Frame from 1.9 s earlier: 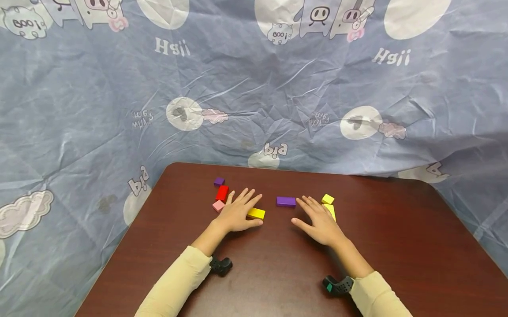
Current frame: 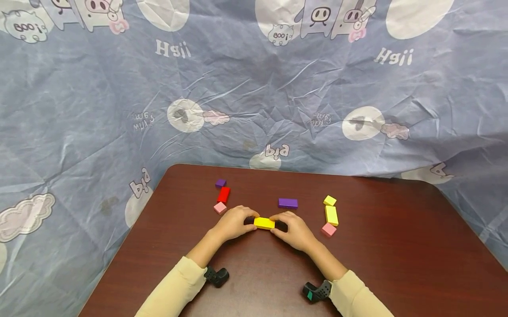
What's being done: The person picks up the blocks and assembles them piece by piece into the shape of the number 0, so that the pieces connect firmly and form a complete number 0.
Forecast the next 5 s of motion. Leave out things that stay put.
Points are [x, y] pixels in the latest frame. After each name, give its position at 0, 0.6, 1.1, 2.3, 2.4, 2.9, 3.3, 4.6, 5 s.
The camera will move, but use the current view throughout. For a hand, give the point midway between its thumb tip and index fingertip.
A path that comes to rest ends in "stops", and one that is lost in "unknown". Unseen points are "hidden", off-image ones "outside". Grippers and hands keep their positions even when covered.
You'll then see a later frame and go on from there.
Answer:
bright yellow rectangular block: [264, 224] [270, 238] [272, 254] stops
small pink square block: [329, 230] [329, 230] [329, 230] [329, 230] [329, 230] [330, 230] [329, 231] [296, 248] [292, 251]
left hand: [263, 223] [268, 239] [270, 255] stops
right hand: [275, 226] [281, 242] [284, 257] [313, 239] [323, 234] [336, 232] [337, 233] [305, 251] [300, 256]

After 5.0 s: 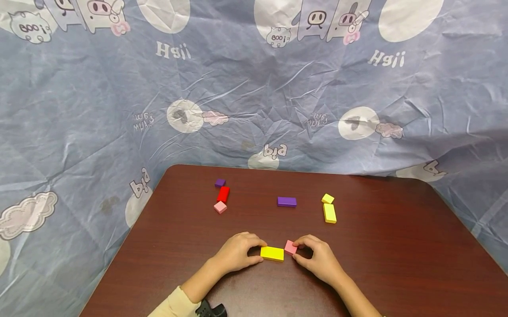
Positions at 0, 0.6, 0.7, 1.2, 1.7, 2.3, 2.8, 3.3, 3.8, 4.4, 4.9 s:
small pink square block: [220, 207] [220, 207] [220, 207] [220, 207] [220, 207] [220, 207] [220, 207] [220, 208] [234, 218] [250, 232] [254, 239]
left hand: [271, 254] [271, 254] [271, 254] [271, 254] [271, 254] [261, 240] [227, 206] [226, 209] [240, 219] [255, 234] [260, 242]

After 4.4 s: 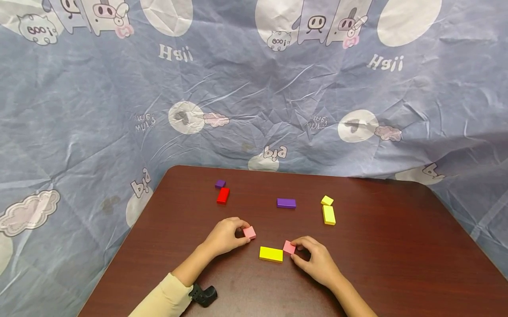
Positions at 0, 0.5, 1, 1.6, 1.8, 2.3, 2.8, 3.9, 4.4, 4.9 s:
small pink square block: [249, 232] [254, 240] [255, 242] hidden hidden hidden hidden hidden hidden hidden
pale yellow rectangular block: [329, 215] [329, 215] [329, 215] [329, 215] [329, 215] [329, 215] [328, 214] [328, 213] [312, 218] [299, 223]
left hand: [255, 235] [260, 243] [261, 244] [269, 251] stops
right hand: [296, 252] [297, 252] [297, 251] [297, 252] [297, 251] [311, 235] [337, 212] [335, 216] [319, 220] [306, 227]

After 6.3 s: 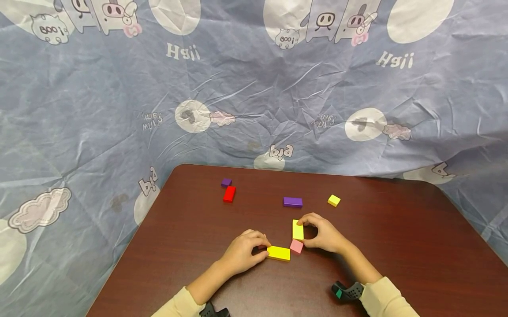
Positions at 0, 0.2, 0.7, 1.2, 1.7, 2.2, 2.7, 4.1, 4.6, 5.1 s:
red rectangular block: [229, 194] [229, 194] [229, 194] [229, 194] [229, 194] [229, 194] [229, 194] [229, 194] [235, 200] [249, 210]
left hand: [275, 250] [275, 250] [275, 250] [276, 250] [275, 250] [276, 251] [254, 218] [235, 195] [240, 201] [254, 211]

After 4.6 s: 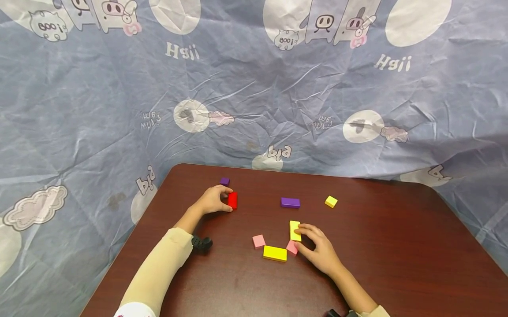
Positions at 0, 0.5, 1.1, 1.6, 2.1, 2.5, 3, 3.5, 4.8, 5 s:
red rectangular block: [233, 200] [247, 210] [256, 220] [259, 223] stops
left hand: [238, 201] [252, 212] [261, 220] [264, 224] [264, 223] [263, 224] [265, 224] [267, 237] stops
right hand: [300, 240] [300, 240] [300, 240] [301, 239] [300, 240] [300, 239] [300, 239] [300, 239] [336, 199] [336, 199]

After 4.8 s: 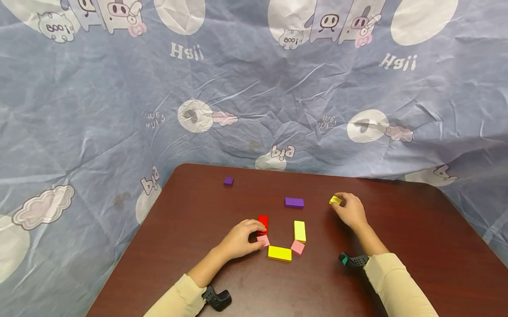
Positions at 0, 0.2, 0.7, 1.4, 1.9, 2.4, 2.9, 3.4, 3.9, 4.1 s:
small yellow square block: [336, 202] [336, 201] [335, 201] [316, 206] [303, 211] [295, 214] stops
right hand: [341, 199] [341, 199] [340, 200] [322, 206] [309, 211] [301, 214] [301, 213] [306, 218] stops

